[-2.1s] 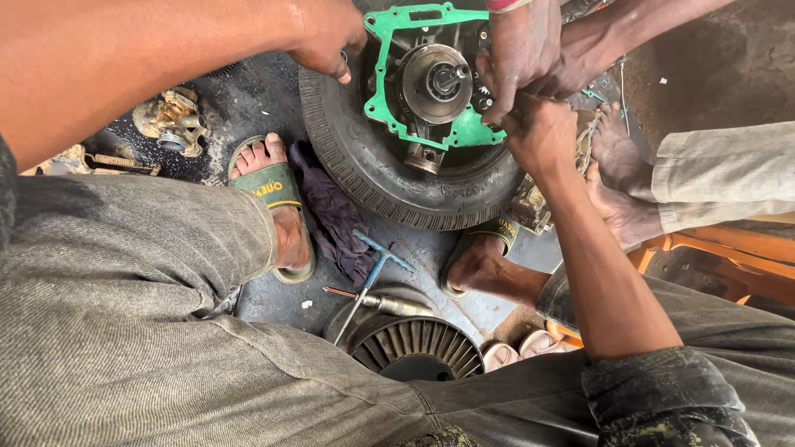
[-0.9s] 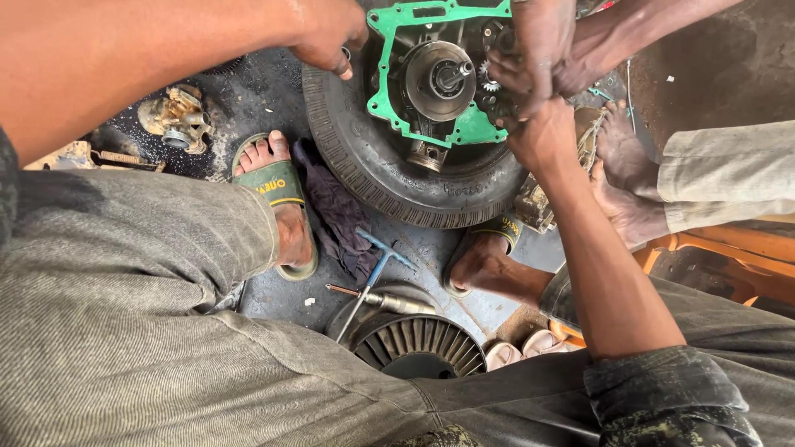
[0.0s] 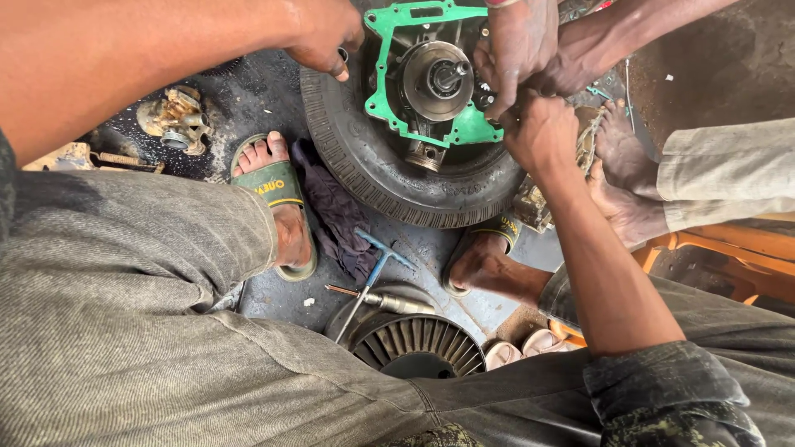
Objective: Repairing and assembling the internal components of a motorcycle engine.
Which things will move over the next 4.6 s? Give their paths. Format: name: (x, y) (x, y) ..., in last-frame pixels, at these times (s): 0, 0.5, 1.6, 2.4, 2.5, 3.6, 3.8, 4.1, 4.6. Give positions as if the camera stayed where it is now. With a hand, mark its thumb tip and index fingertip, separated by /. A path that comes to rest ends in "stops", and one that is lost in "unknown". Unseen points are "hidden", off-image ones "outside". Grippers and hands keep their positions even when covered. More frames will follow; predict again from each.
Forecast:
left hand: (341, 78)/(352, 46) (340, 80)/(351, 49) (335, 79)/(346, 48) (324, 101)/(338, 69) (323, 102)/(337, 70) (320, 111)/(331, 80) stops
right hand: (501, 116)/(516, 108) (496, 120)/(514, 102) (499, 123)/(519, 101) (546, 221)/(550, 213) (574, 229)/(576, 220) (639, 163)/(615, 132) (629, 165)/(617, 141) (628, 164)/(601, 131) (636, 170)/(607, 135)

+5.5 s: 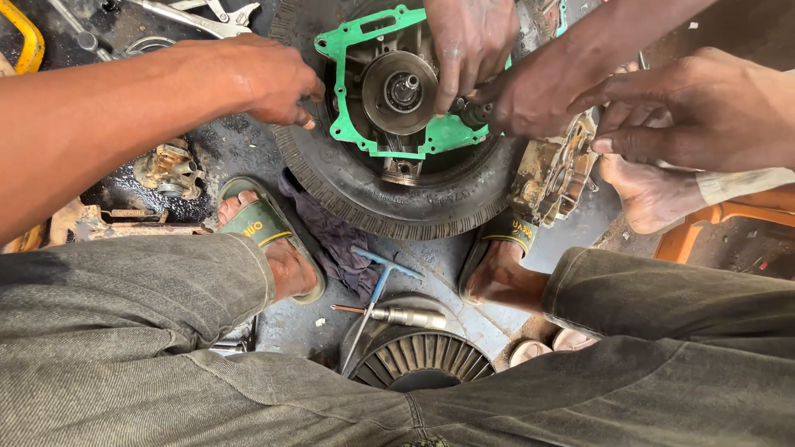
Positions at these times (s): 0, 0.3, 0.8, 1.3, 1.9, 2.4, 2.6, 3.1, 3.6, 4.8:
left hand: (306, 130)/(316, 96) (305, 131)/(316, 95) (302, 134)/(313, 101) (303, 138)/(312, 104) (302, 136)/(314, 103) (305, 137)/(315, 103) (307, 137)/(316, 105) (305, 140)/(315, 105) (307, 139)/(317, 103) (339, 201)/(382, 158)
right hand: (617, 143)/(587, 114) (623, 133)/(603, 107) (615, 141)/(605, 121) (610, 145)/(599, 121) (615, 141)/(600, 124) (615, 136)/(592, 111) (613, 140)/(590, 117) (611, 146)/(598, 125) (614, 148)/(596, 118) (612, 147)/(593, 114)

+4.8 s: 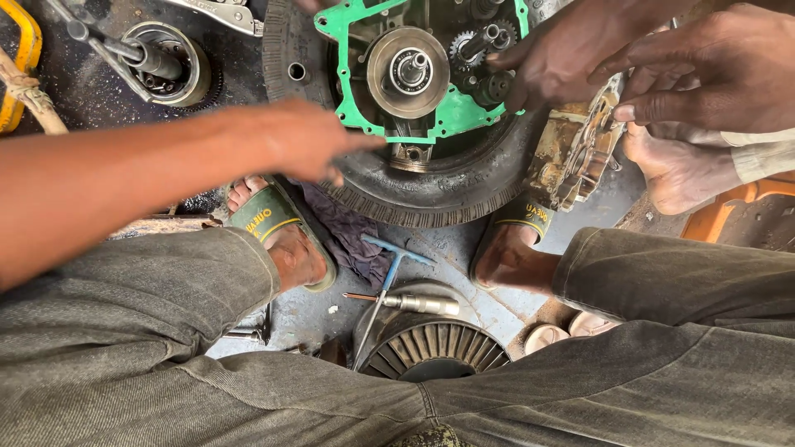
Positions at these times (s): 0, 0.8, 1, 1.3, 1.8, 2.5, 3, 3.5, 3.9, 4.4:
left hand: (335, 186)/(379, 140) (348, 177)/(383, 132) (328, 144)/(338, 117) (300, 149)/(309, 121) stops
right hand: (624, 117)/(603, 81) (622, 126)/(596, 94) (623, 132)/(591, 101) (626, 128)/(602, 107) (624, 130)/(601, 108) (621, 130)/(591, 103) (617, 128)/(583, 93) (617, 134)/(593, 103) (614, 133)/(585, 99) (616, 130)/(586, 98)

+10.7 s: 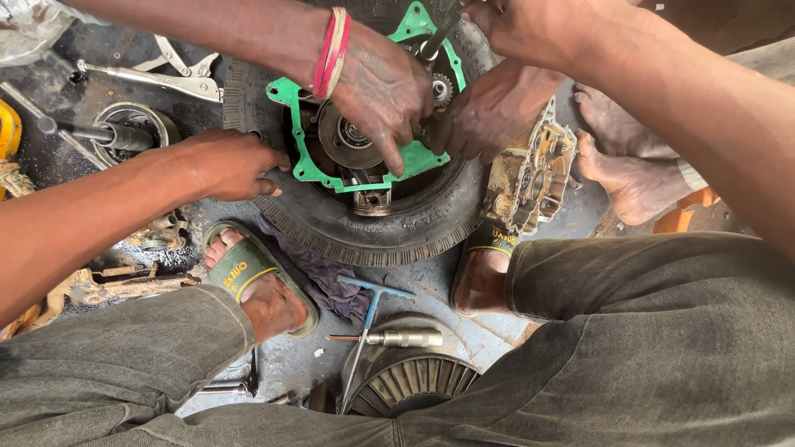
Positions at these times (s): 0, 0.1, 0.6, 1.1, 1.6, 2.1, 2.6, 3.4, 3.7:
left hand: (275, 196)/(284, 169) (274, 196)/(283, 169) (287, 173)/(289, 153) (402, 69)/(416, 96) (378, 139)/(397, 104) (386, 31)/(406, 66) (413, 116)/(415, 117) (410, 49)/(410, 83) (404, 146)/(398, 141)

